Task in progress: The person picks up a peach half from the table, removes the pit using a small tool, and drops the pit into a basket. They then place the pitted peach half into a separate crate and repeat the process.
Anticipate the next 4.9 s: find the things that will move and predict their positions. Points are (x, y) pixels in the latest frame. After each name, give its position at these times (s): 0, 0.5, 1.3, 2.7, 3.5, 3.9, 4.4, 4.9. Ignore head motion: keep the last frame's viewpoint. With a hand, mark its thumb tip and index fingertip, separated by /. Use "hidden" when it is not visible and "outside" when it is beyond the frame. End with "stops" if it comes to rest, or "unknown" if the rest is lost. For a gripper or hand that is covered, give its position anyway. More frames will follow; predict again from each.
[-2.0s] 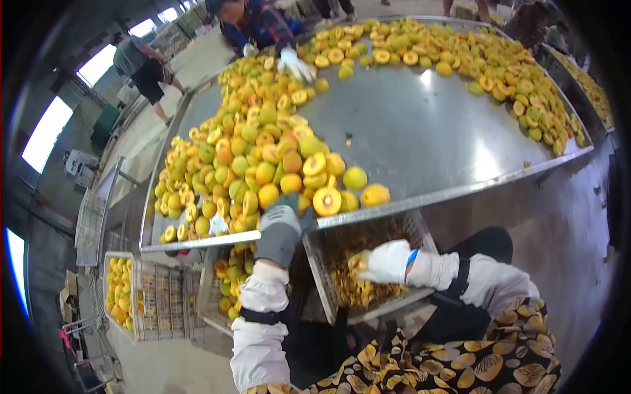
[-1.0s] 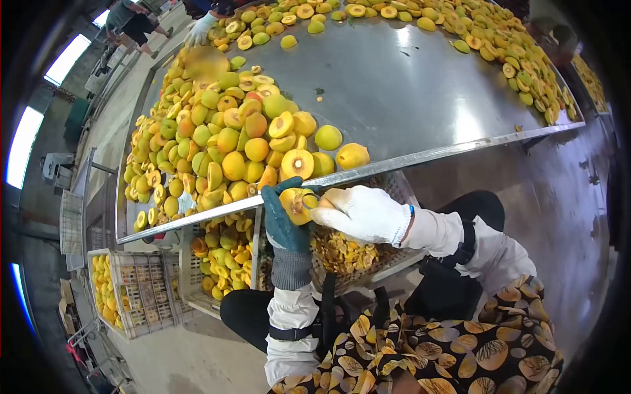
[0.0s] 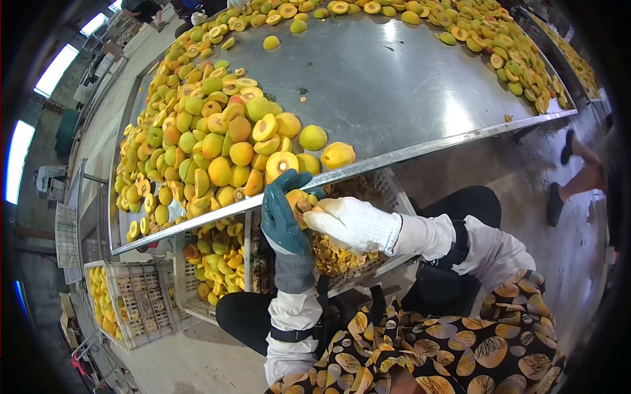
small pitting tool: (314, 207) (306, 207) (323, 243) (308, 205) (306, 198) (307, 200) (309, 197) (304, 203)
yellow peach half: (282, 166) (282, 166) (282, 166) (294, 207) (287, 200) (296, 198) (301, 192) (302, 192)
left hand: (275, 190)/(295, 177) (285, 194)/(303, 183) (218, 214)/(205, 216) (249, 196)/(288, 179) (294, 197)/(274, 181) (302, 194)/(272, 182) (287, 184)/(295, 173) (274, 183)/(301, 175)
right hand: (310, 229)/(318, 223) (315, 199)/(327, 236) (325, 259)/(338, 246) (305, 220)/(322, 211) (310, 208)/(321, 228) (315, 224)/(306, 212) (308, 218)/(315, 213) (301, 207)/(321, 233)

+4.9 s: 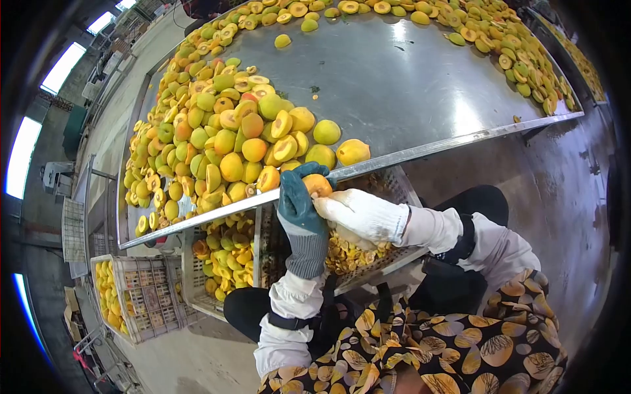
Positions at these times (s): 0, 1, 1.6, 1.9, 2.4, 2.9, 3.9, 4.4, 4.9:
small pitting tool: (317, 198) (343, 224) (327, 199) (318, 206) (320, 206) (314, 207) (323, 221) (338, 222) (315, 196)
yellow peach half: hidden hidden (308, 223) (298, 218) (305, 210) (311, 199) (288, 215) hidden hidden
yellow peach half: (232, 166) (232, 166) (232, 166) (232, 166) (232, 166) (232, 166) (232, 166) (232, 163) (287, 195)
left hand: (288, 178)/(315, 170) (222, 187)/(204, 183) (301, 222)/(297, 198) (291, 210)/(286, 197) (280, 207)/(298, 188) (288, 199)/(298, 180) (255, 192)/(290, 190) (243, 165)/(220, 159) (289, 192)/(275, 173)
right hand: (315, 202)/(333, 228) (341, 241)/(359, 227) (318, 214)/(332, 232) (324, 212)/(336, 243) (318, 222)/(333, 216) (315, 213)/(341, 240) (322, 246)/(332, 226) (336, 240)/(351, 225) (316, 221)/(321, 212)

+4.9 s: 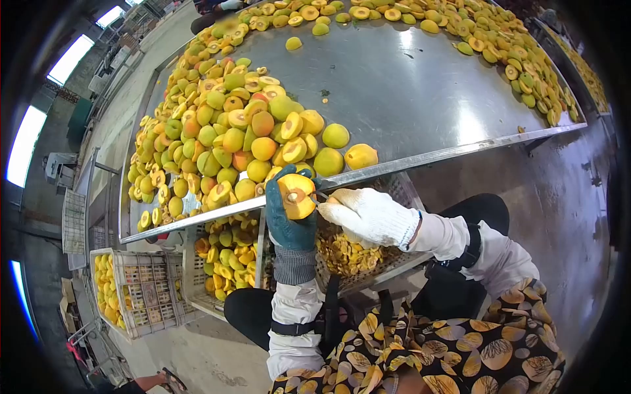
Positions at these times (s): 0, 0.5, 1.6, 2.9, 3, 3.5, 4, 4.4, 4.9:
small pitting tool: (324, 198) (342, 184) (328, 198) (335, 228) (347, 227) (345, 229) (322, 214) (321, 207) (327, 214)
yellow peach half: (296, 196) (322, 193) (314, 194) (305, 225) (269, 237) hidden hidden hidden hidden
orange peach half: (263, 148) (263, 148) (263, 148) (263, 148) (263, 148) (260, 139) (297, 213) (314, 207) (310, 216)
left hand: (299, 193)/(285, 174) (342, 198)/(317, 179) (305, 190)/(307, 177) (286, 207)/(305, 209) (263, 220)/(267, 220) (273, 133)/(256, 134) (310, 208)/(295, 189) (298, 203)/(303, 187) (267, 201)/(311, 188)
right hand: (326, 223)/(330, 213) (327, 201)/(336, 184) (326, 212)/(339, 211) (334, 250)/(344, 241) (342, 247)/(356, 233) (341, 247)/(353, 232) (327, 217)/(336, 247) (326, 213)/(333, 235) (327, 230)/(343, 216)

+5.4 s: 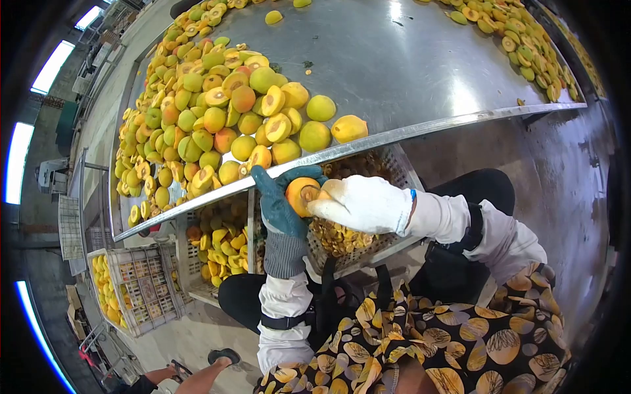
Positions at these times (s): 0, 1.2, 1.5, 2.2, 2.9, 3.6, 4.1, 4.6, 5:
small pitting tool: (317, 194) (331, 184) (318, 181) (329, 209) (341, 214) (328, 176) (337, 172) (329, 178) (329, 182)
orange peach half: (303, 196) (321, 171) (317, 181) (292, 236) hidden hidden hidden hidden hidden
greenish-yellow peach half: hidden hidden hidden hidden hidden (298, 193) (325, 185) (310, 182) (318, 180)
left hand: (253, 176)/(312, 176) (302, 169)/(311, 157) (292, 164)/(324, 166) (282, 211)/(294, 211) (202, 145)/(185, 149) (289, 186)/(291, 164) (325, 189)/(314, 166) (272, 171)/(301, 150) (285, 176)/(312, 156)
right hand: (316, 211)/(331, 206) (323, 186)/(330, 208) (327, 179)/(336, 217) (321, 235)/(335, 209) (339, 232)/(353, 214) (318, 196)/(333, 180) (330, 194)/(332, 180) (324, 192)/(343, 188) (326, 205)/(333, 195)

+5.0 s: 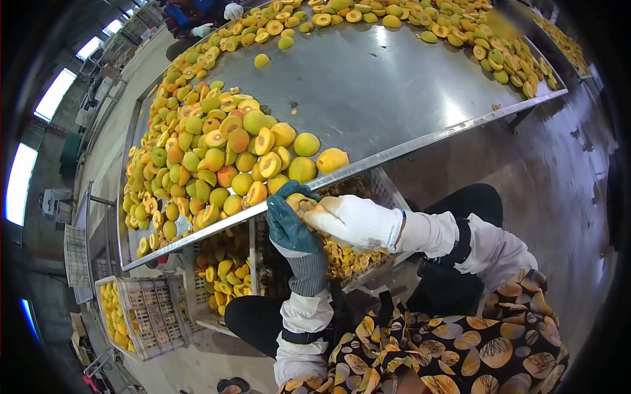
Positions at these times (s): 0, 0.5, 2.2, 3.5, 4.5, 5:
small pitting tool: (311, 207) (317, 210) (310, 238) (293, 195) (299, 199) (296, 205)
greenish-yellow peach half: (300, 206) (311, 202) (278, 240) hidden hidden hidden
orange-yellow peach half: hidden hidden hidden (271, 208) (287, 199) (288, 196)
left hand: (272, 203)/(295, 187) (289, 196)/(309, 187) (261, 221)/(282, 223) (278, 212)/(275, 191) (276, 195)/(274, 184) (263, 198)/(285, 182)
right hand: (307, 225)/(317, 219) (313, 217)/(331, 238) (311, 257)/(320, 239) (289, 195)/(298, 212) (297, 212)/(316, 208) (297, 208)/(313, 233)

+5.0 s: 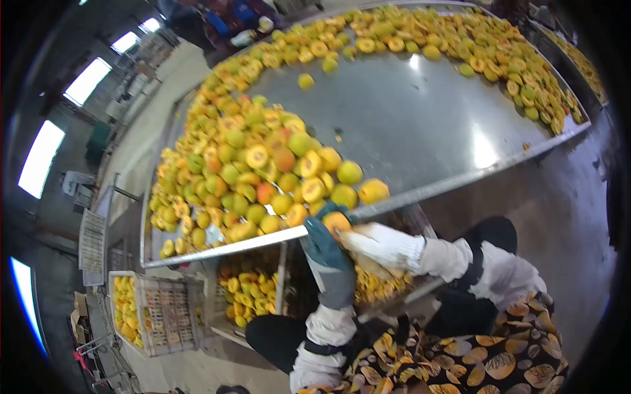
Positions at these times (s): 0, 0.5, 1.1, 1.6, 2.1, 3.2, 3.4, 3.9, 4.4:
small pitting tool: (341, 233) (353, 239) (369, 270) (360, 263) (361, 249) (348, 245) (345, 245) (354, 246) (355, 253)
yellow peach half: hidden hidden hidden hidden (337, 261) (337, 246) (341, 241) (348, 237) (340, 253)
left hand: (313, 225)/(332, 210) (324, 222)/(344, 212) (254, 239)/(257, 233) (252, 208)/(240, 196) (337, 257)/(332, 238) (312, 238)/(335, 223) (320, 239)/(339, 226) (332, 232)/(345, 220) (318, 231)/(338, 233)
right hand: (342, 237)/(353, 261) (349, 242)/(360, 268) (370, 282)/(381, 268) (354, 281)/(367, 269) (348, 258)/(355, 268) (344, 255)/(356, 256) (347, 251)/(358, 269) (353, 250)/(368, 275) (353, 270)/(362, 257)

